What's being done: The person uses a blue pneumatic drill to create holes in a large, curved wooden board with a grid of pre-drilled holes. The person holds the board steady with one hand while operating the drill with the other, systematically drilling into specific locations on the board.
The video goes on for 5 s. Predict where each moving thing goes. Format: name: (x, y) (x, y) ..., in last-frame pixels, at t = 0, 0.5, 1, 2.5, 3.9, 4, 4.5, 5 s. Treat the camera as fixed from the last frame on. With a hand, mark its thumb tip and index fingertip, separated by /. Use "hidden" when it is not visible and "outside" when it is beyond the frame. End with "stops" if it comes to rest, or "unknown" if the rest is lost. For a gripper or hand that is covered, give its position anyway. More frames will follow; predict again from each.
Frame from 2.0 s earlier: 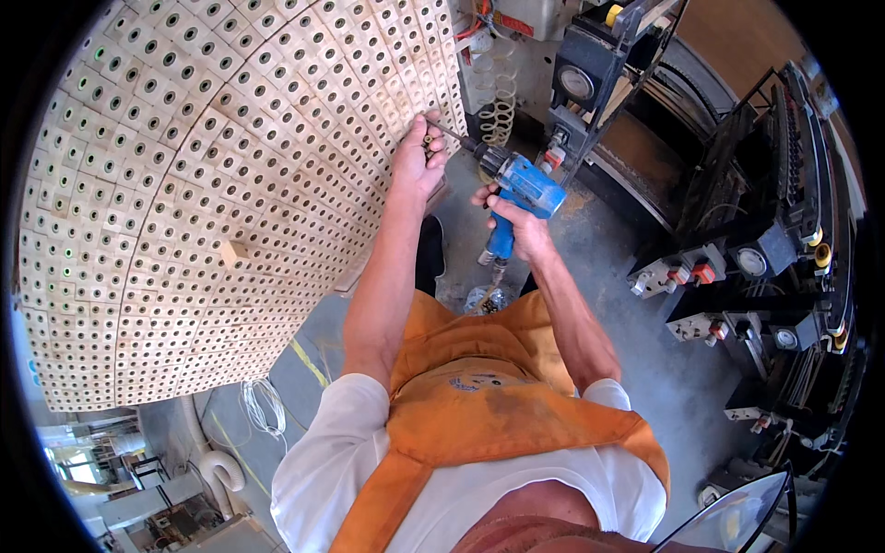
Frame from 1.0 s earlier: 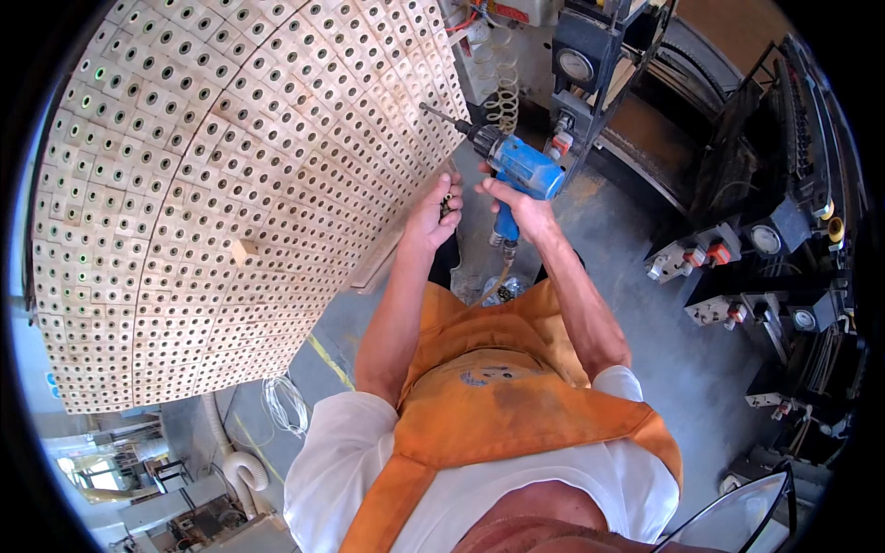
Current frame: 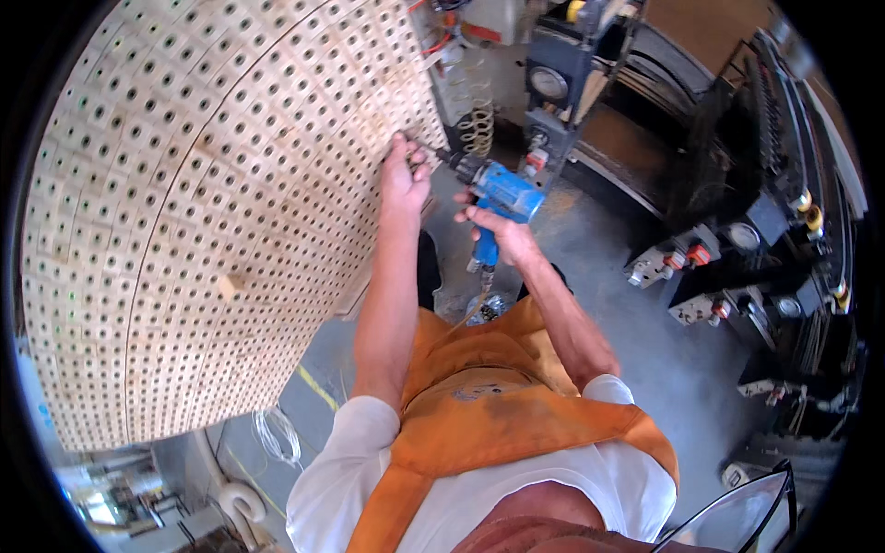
blue pneumatic drill: (502, 191) (618, 156) (620, 127) (538, 279) (494, 188) (499, 192) (525, 219) (489, 206)
handful of brass threaded inserts: (412, 165) (404, 187) (389, 229) (427, 237) (421, 239) (412, 231) (405, 195) (399, 181)
left hand: (393, 135)/(408, 135) (392, 155)/(404, 152) (384, 198)/(401, 193) (429, 206)/(442, 214) (421, 212)/(432, 212) (412, 202)/(422, 201) (400, 158)/(415, 165) (390, 155)/(406, 152)
right hand: (469, 211)/(466, 192) (586, 157)/(592, 155) (599, 134)/(602, 128) (513, 296)/(509, 275) (464, 203)/(462, 194) (470, 207)/(467, 197) (497, 238)/(493, 226) (458, 220)/(456, 209)

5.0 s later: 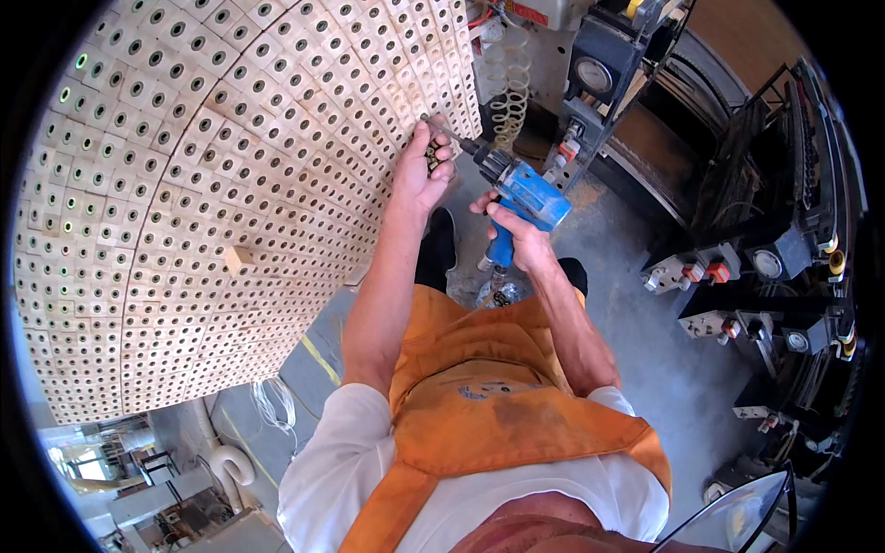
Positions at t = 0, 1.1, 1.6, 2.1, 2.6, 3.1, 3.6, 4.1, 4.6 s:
blue pneumatic drill: (526, 195) (548, 219) (521, 211) (508, 201) (529, 217) (539, 229) (506, 194) (518, 200) (545, 207)
handful of brass threaded inserts: (431, 156) (419, 180) (416, 165) (429, 222) (406, 201) (416, 173) (417, 187) (406, 192) (427, 154)
left hand: (424, 127)/(442, 127) (420, 147)/(431, 150) (414, 135)/(429, 130) (429, 194)/(440, 199) (409, 170)/(420, 168) (417, 136)/(430, 144) (420, 158)/(433, 156) (407, 158)/(422, 158) (424, 119)/(439, 126)
right hand: (491, 206)/(490, 193) (519, 237)/(513, 222) (487, 223)/(484, 211) (476, 213)/(471, 206) (492, 236)/(489, 219) (506, 245)/(502, 230) (472, 210)/(470, 200) (482, 216)/(479, 204) (509, 224)/(506, 209)

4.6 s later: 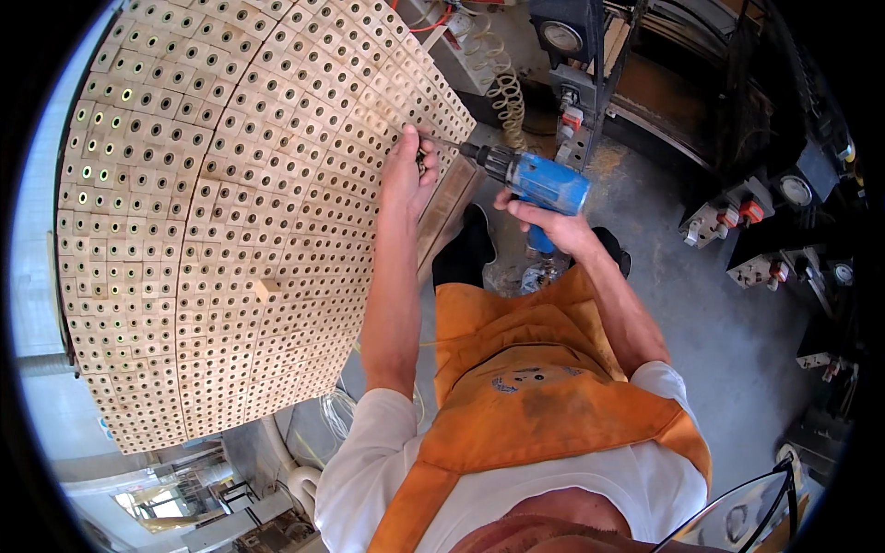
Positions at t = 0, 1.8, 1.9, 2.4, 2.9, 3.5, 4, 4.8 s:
blue pneumatic drill: (542, 182) (527, 159) (526, 153) (516, 145) (564, 166) (559, 161) (537, 136) (530, 136)
handful of brass threaded inserts: (420, 159) (419, 139) (423, 137) (460, 209) (428, 166) (434, 135) (438, 137) (435, 156)
left hand: (407, 128)/(424, 130) (406, 109)/(423, 105) (410, 110)/(425, 106) (468, 184)/(476, 182) (423, 139)/(438, 136) (421, 105)/(441, 109) (429, 107)/(444, 104) (435, 125)/(445, 121)
right hand: (510, 207)/(506, 193) (496, 178)/(494, 168) (492, 172)/(491, 164) (486, 170)/(482, 162) (534, 190)/(527, 174) (527, 182)/(521, 169) (503, 157)/(500, 147) (503, 160)/(499, 144)

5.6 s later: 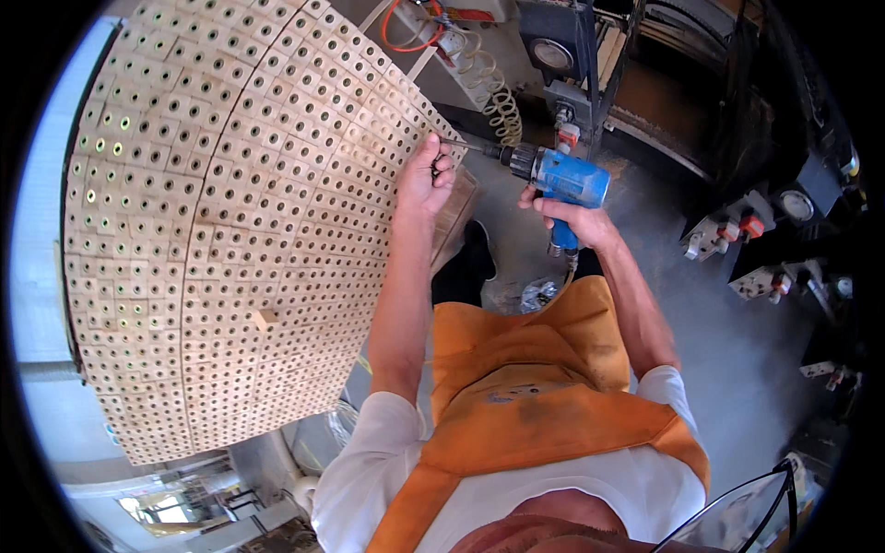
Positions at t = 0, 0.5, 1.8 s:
blue pneumatic drill: (563, 178) (537, 178) (574, 161)
handful of brass threaded inserts: (436, 166) (424, 150) (432, 160)
left hand: (431, 135)/(439, 138) (413, 119)/(425, 114) (428, 127)/(441, 130)
right hand: (537, 205)/(531, 191) (505, 200)/(501, 189) (549, 189)/(540, 178)

